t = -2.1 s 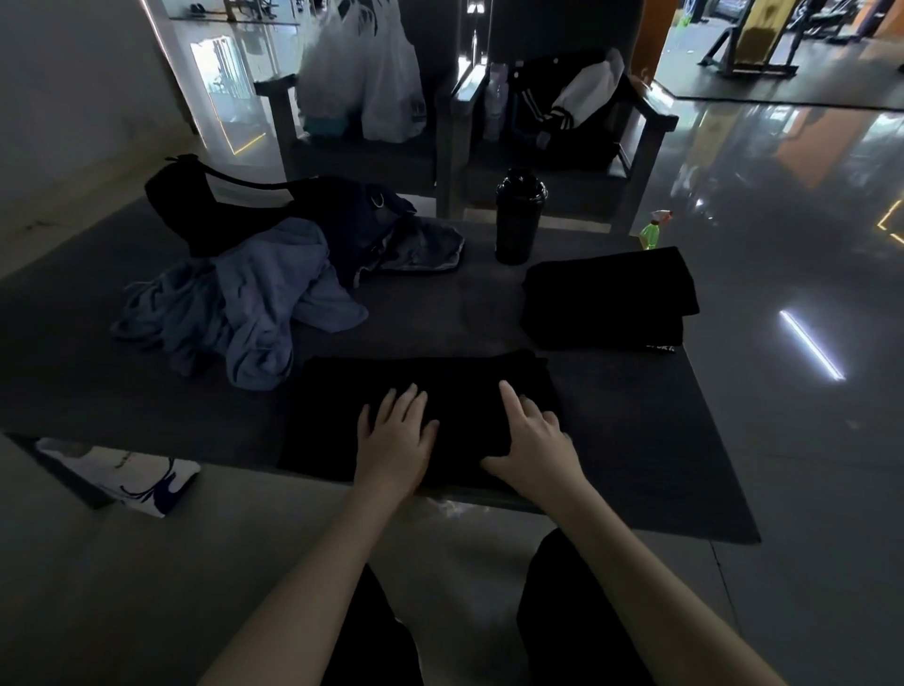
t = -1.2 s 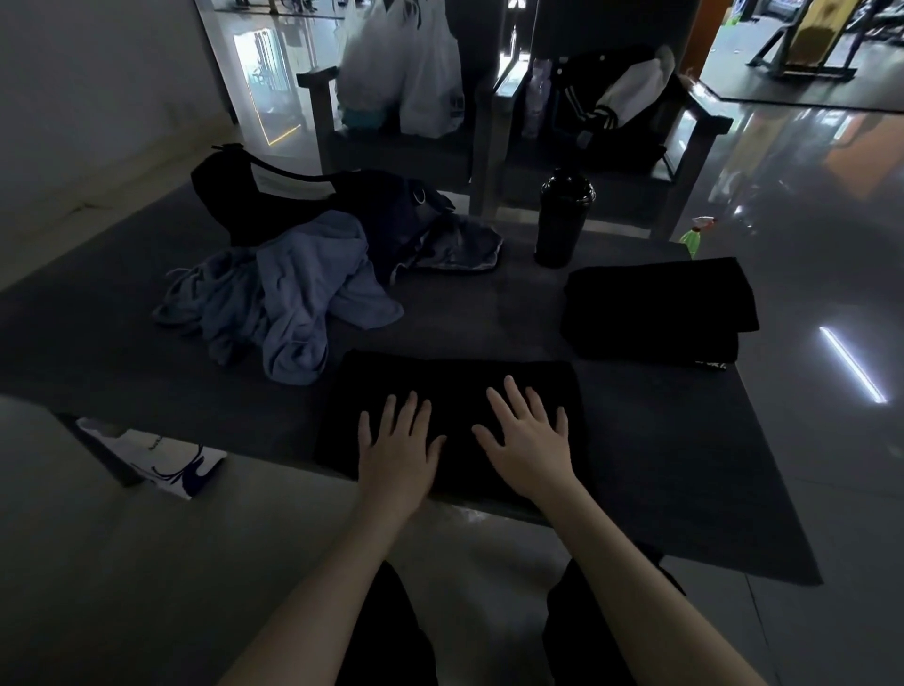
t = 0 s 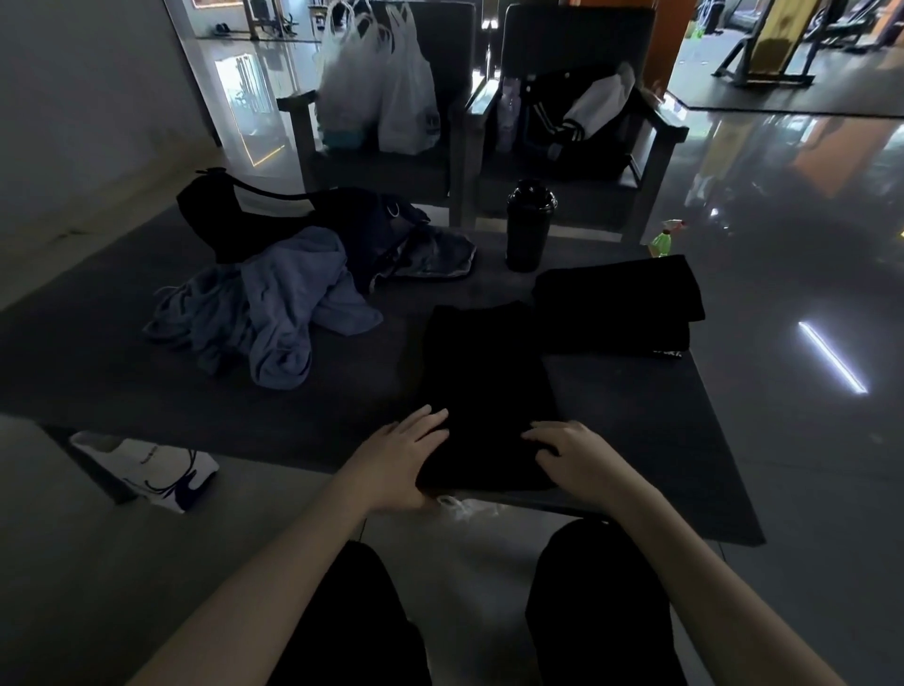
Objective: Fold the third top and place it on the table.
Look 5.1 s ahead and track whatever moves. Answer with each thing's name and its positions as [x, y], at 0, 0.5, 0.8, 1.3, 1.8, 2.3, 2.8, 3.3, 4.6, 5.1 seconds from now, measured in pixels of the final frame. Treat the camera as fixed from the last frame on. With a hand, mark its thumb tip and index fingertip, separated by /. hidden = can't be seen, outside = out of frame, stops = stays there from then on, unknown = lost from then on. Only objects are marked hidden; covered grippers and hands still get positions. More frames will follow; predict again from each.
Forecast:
plain black top: [487, 396] [486, 400] [487, 401] [485, 384] [484, 381] [496, 385] [491, 390] [494, 394] [550, 320] [619, 282]
left hand: [440, 490]/[451, 423] [434, 479]/[446, 446] [420, 453]/[440, 443] [441, 414]/[440, 379] [436, 373]/[437, 356] [462, 345]/[445, 338] [437, 365]/[422, 356] [479, 368]/[460, 348] [511, 297]/[486, 292] [585, 264]/[558, 240]
right hand: [541, 450]/[520, 426] [535, 490]/[511, 429] [514, 495]/[510, 421] [541, 427]/[534, 419] [531, 349]/[526, 343] [548, 349]/[550, 337] [541, 350]/[564, 336] [512, 368]/[524, 345] [600, 299]/[629, 271] [664, 253]/[694, 220]

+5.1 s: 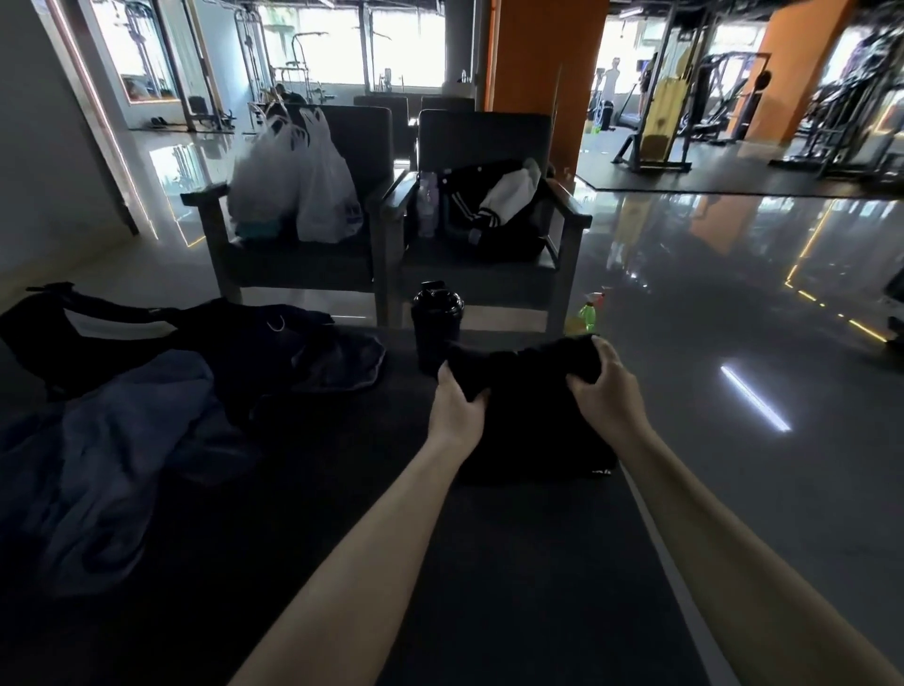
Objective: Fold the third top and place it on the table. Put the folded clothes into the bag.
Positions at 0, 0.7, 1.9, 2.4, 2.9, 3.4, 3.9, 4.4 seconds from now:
plain black top: [528, 403] [526, 416] [533, 397] [534, 384] [531, 372] [521, 365] [486, 313] [322, 257]
left hand: [488, 385]/[458, 357] [505, 403]/[491, 385] [544, 482]/[525, 414] [541, 376]/[528, 384] [543, 406]/[521, 400] [507, 380]/[512, 370] [477, 309]/[461, 314] [292, 277]/[261, 258]
right hand: [571, 372]/[597, 332] [561, 390]/[580, 375] [595, 395]/[603, 389] [570, 399]/[570, 397] [539, 354]/[559, 380] [526, 360]/[540, 369] [486, 296]/[500, 305] [302, 227]/[320, 251]

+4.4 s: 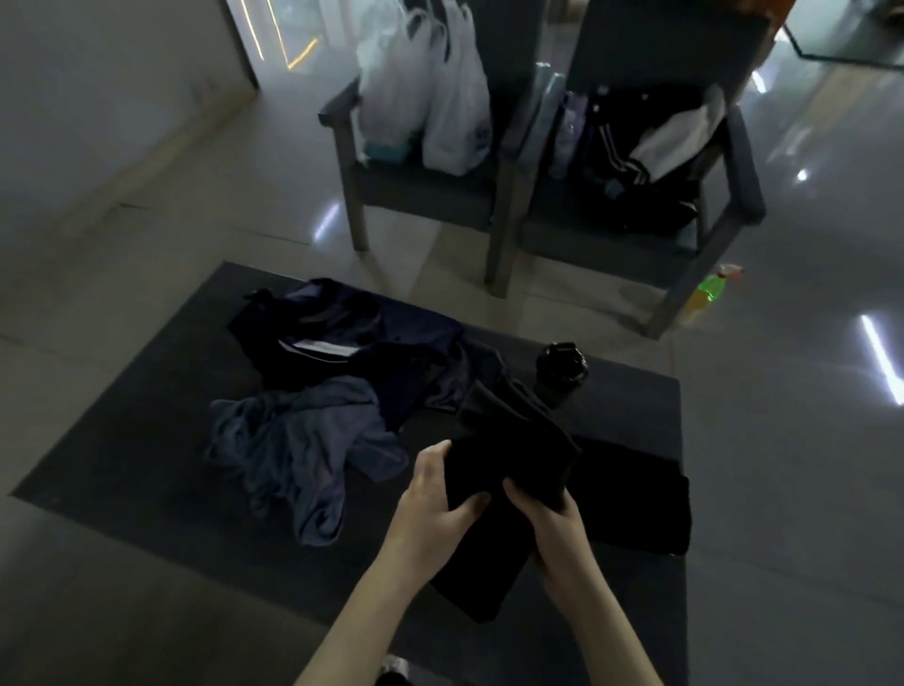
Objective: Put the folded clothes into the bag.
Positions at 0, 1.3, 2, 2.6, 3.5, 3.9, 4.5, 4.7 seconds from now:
plain black top: [506, 478] [325, 291] [332, 335] [331, 313] [318, 313] [285, 298] [293, 277] [303, 292]
navy duffel bag: [360, 347] [357, 349] [390, 376] [384, 360] [388, 371] [391, 363] [382, 358] [380, 359]
left hand: [482, 488]/[454, 438] [282, 318]/[285, 326] [307, 332]/[329, 313] [328, 239]/[315, 240] [310, 282]/[313, 275] [324, 227]/[330, 235] [302, 232]/[300, 241] [298, 232]/[294, 243]
right hand: [501, 484]/[503, 464] [321, 285]/[337, 271] [327, 327]/[351, 314] [325, 319]/[346, 301] [324, 308]/[338, 280] [306, 320]/[300, 275] [317, 274]/[314, 260] [310, 312]/[313, 281]

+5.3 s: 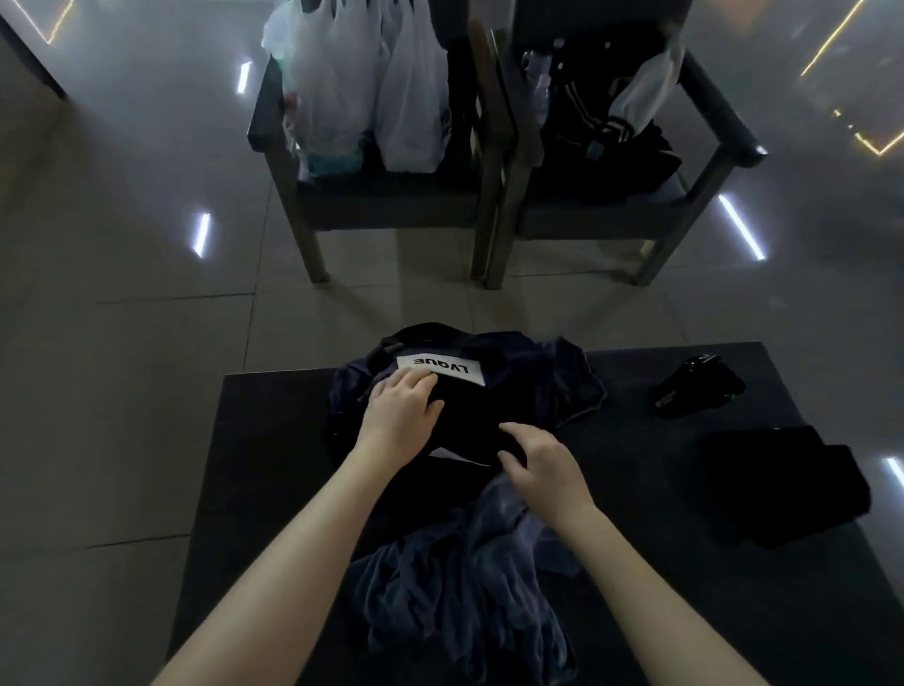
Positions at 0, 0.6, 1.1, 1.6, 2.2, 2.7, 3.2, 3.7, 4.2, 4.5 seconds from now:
black top with white logo: [784, 484] [784, 484] [784, 484] [789, 485] [792, 481] [787, 496] [786, 506] [747, 523] [601, 506] [529, 481]
navy duffel bag: [452, 407] [423, 399] [423, 399] [423, 399] [423, 399] [423, 399] [423, 399] [423, 399] [423, 399] [444, 415]
left hand: [440, 396]/[433, 367] [621, 463]/[607, 449] [786, 488]/[763, 471] [795, 474]/[763, 443] [787, 456]/[765, 448] [788, 474]/[752, 438] [769, 487]/[739, 470] [708, 482]/[692, 492] [467, 452]/[464, 443] [421, 420]/[419, 382]
right hand: [502, 446]/[501, 414] [704, 482]/[695, 458] [847, 503]/[845, 485] [836, 494]/[849, 506] [829, 474]/[845, 478] [828, 482]/[830, 500] [819, 482]/[824, 473] [774, 496]/[786, 470] [596, 492]/[601, 448] [523, 472]/[520, 429]

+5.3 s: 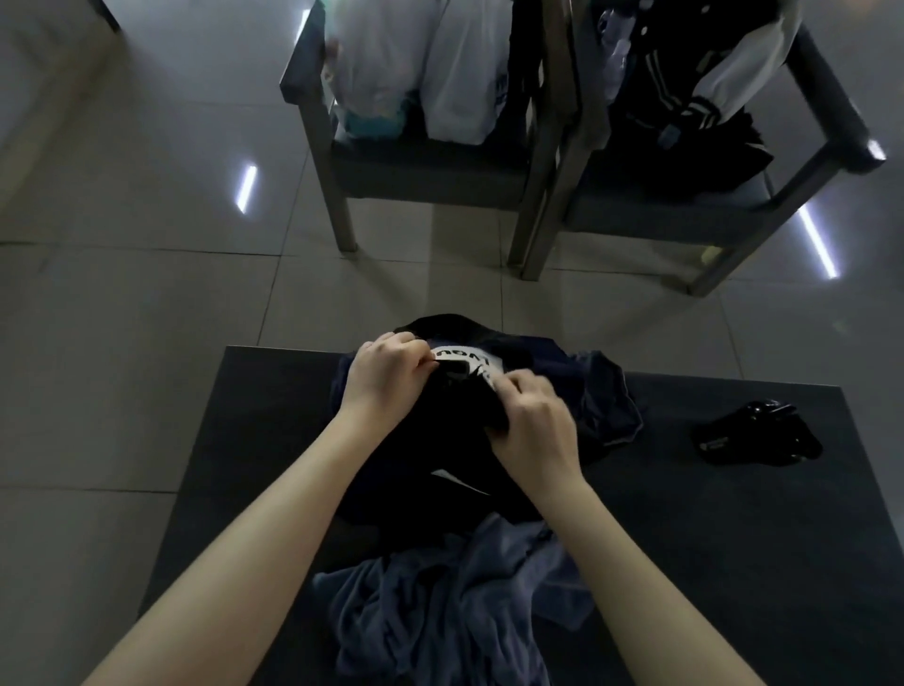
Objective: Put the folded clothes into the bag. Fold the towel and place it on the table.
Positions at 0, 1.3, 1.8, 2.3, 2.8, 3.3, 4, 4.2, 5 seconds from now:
black top with white logo: [469, 417] [401, 393] [404, 448] [411, 444] [397, 451] stops
navy duffel bag: [466, 424] [467, 422] [461, 438] [454, 441] [455, 437] [440, 426] stops
blue towel: [497, 601] [497, 601] [497, 601] [497, 601] [497, 601] [497, 601] [522, 644] [546, 662] [667, 685]
left hand: [429, 362]/[419, 364] [378, 475]/[377, 463] [355, 424]/[332, 395] [348, 390]/[344, 391] [360, 392]/[354, 390] [409, 539]/[411, 513] [508, 638]/[478, 601] [503, 630]/[475, 595] [624, 665]/[601, 638]
right hand: [492, 424]/[491, 387] [425, 403]/[401, 370] [442, 461]/[409, 440] [459, 494]/[425, 458] [425, 498]/[416, 453] [503, 571]/[500, 541] [553, 626]/[558, 617] [600, 639]/[605, 646] [757, 678]/outside

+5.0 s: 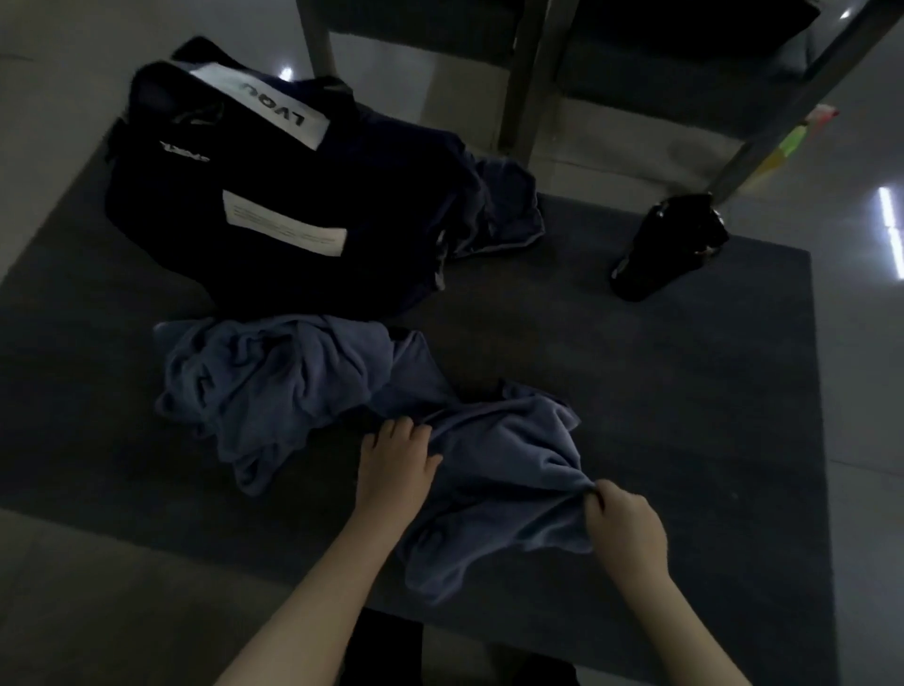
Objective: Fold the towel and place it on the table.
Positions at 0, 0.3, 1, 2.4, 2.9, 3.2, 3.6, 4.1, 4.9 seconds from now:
blue towel: [492, 484] [556, 529] [553, 543] [578, 514] [582, 494] [604, 430] [592, 431] [609, 435] [580, 505]
left hand: [441, 445]/[431, 424] [522, 450]/[504, 437] [550, 454]/[537, 463] [628, 435]/[622, 440] [619, 399]/[620, 414] [608, 330]/[598, 328] [529, 493]/[511, 476] [527, 547]/[532, 544] [503, 486]/[511, 494]
right hand: [593, 493]/[593, 513] [681, 545]/[692, 569] [684, 479]/[690, 498] [707, 431]/[717, 397] [747, 475]/[745, 484] [784, 395]/[799, 381] [645, 571]/[661, 574] [686, 566]/[691, 578] [748, 554]/[747, 524]

